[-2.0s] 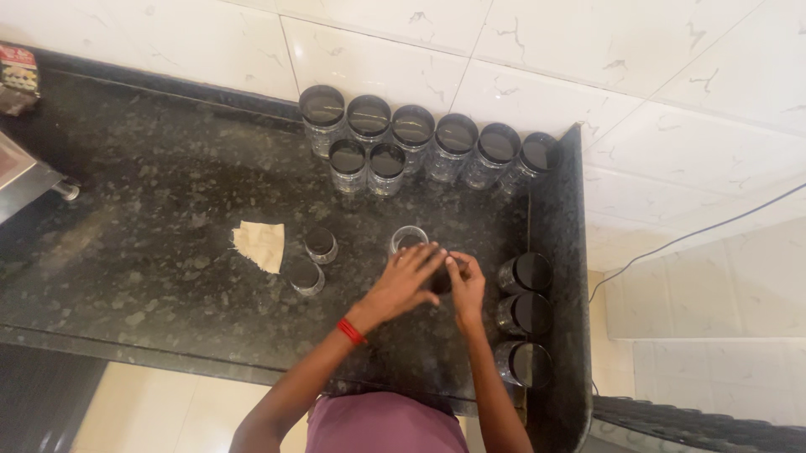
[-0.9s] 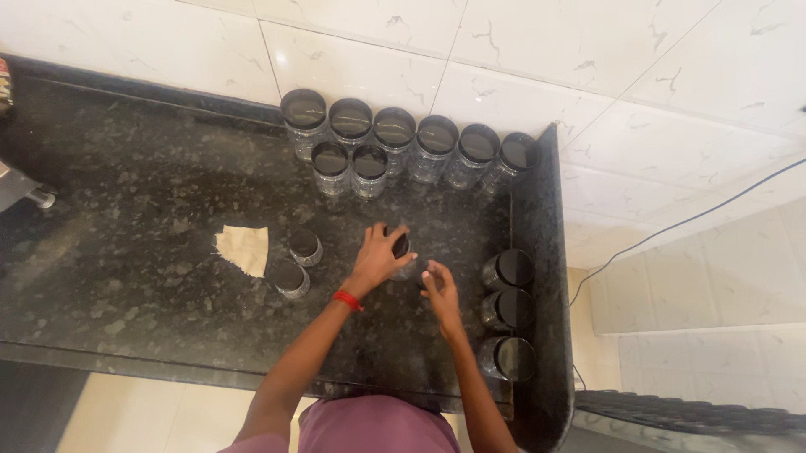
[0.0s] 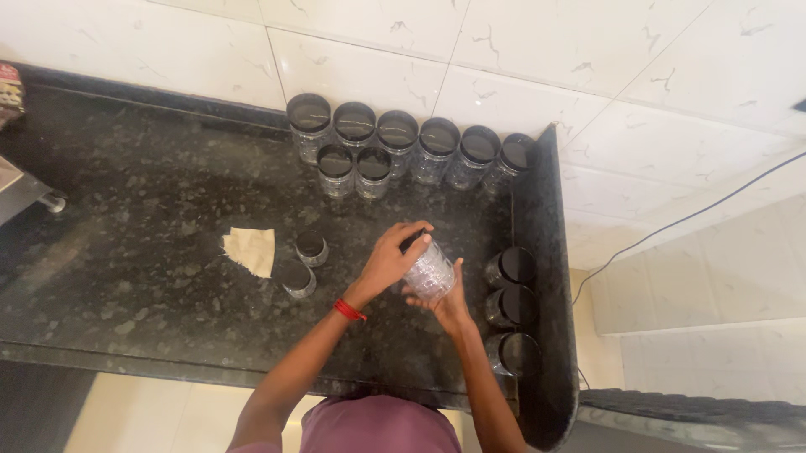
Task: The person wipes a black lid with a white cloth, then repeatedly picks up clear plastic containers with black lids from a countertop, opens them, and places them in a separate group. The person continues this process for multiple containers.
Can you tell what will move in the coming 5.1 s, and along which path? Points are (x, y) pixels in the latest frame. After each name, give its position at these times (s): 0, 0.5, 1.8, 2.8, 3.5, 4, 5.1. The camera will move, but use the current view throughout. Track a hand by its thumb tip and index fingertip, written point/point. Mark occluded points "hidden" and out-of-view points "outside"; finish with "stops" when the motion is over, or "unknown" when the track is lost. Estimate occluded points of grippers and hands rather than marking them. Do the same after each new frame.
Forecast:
clear plastic jar: (428, 269) (422, 281) (486, 282) (483, 272) stops
black jar lid: (413, 243) (415, 249) (491, 272) stops
small black-lidded jar: (296, 278) (296, 278) (296, 278) (296, 289) (357, 319) (344, 306) (357, 271)
clear plastic jar: (373, 177) (373, 177) (373, 177) (373, 177) (373, 177) (381, 178) (384, 238)
black jar lid: (374, 164) (374, 164) (374, 164) (374, 164) (374, 164) (385, 162) (407, 256)
left hand: (427, 242)/(428, 229) (426, 250)/(426, 237) (489, 297)/(496, 254) (327, 280)/(297, 257) (361, 332)/(345, 299) (345, 323)/(331, 287) (359, 289)/(344, 250)
right hand: (463, 259)/(422, 259) (450, 270)/(413, 279) (469, 371)/(459, 367) (437, 345)/(427, 344) (386, 202)/(385, 187) (383, 183)/(380, 171) (394, 252)/(393, 248)

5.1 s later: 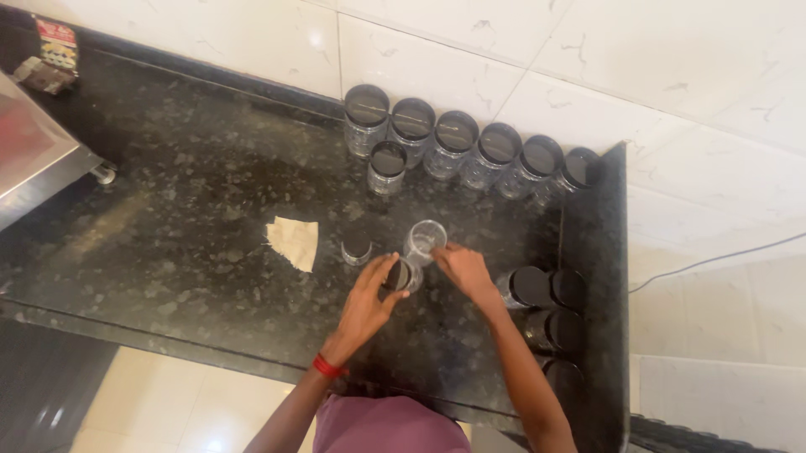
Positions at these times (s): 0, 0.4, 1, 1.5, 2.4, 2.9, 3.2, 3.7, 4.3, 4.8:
small black-lidded jar: (402, 274) (431, 248) (434, 254) (432, 255) hidden hidden hidden hidden hidden hidden
clear plastic jar: (426, 242) (434, 256) (434, 256) (434, 256) (436, 262) (475, 288) (479, 305) (473, 293) (490, 307) (524, 336)
black jar lid: (451, 264) (472, 314) (472, 314) (468, 310) (442, 256) (459, 273) (480, 282) (461, 272) (484, 297) (534, 335)
left hand: (405, 294)/(395, 253) (433, 267)/(436, 231) (437, 269)/(440, 251) (465, 338)/(474, 281) (451, 276)/(456, 246) (466, 263)/(465, 245) (488, 287)/(490, 263) (470, 255)/(468, 249) (491, 326)/(490, 266) (524, 362)/(549, 324)
right hand: (436, 258)/(434, 253) (459, 274)/(463, 268) (475, 294)/(476, 293) (472, 275)/(470, 269) (473, 297)/(466, 288) (466, 301)/(506, 278) (514, 290)/(460, 296) (471, 310)/(498, 280) (512, 320)/(490, 306) (489, 371)/(464, 369)

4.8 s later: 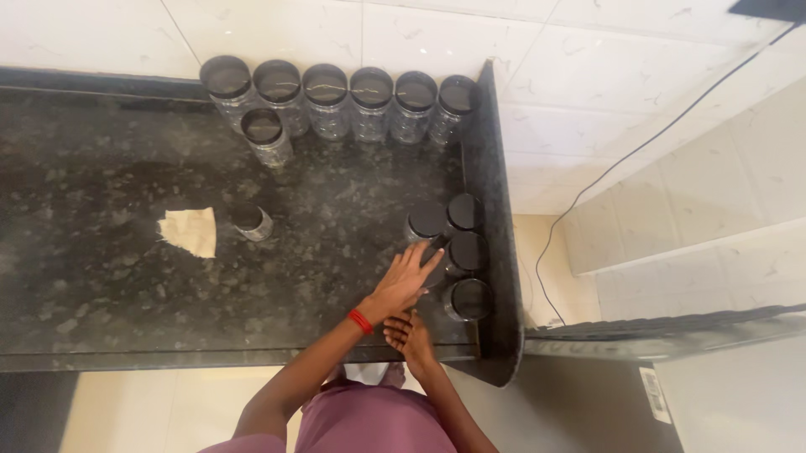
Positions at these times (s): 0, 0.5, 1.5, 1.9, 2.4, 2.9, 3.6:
small black-lidded jar: (253, 223) (253, 223) (254, 223) (267, 238) (268, 240) (244, 211) (257, 118)
black jar lid: (261, 126) (261, 126) (261, 126) (261, 126) (260, 126) (289, 141) (325, 199)
left hand: (428, 290)/(440, 248) (434, 284)/(437, 253) (269, 238)/(244, 202) (277, 244)/(261, 217) (273, 250)/(256, 223) (246, 216)/(221, 188) (262, 130)/(241, 94)
right hand: (416, 311)/(393, 316) (423, 325)/(406, 327) (362, 292)/(351, 295) (303, 195)/(304, 189) (266, 151)/(257, 134) (273, 137)/(273, 124) (310, 181)/(318, 182)

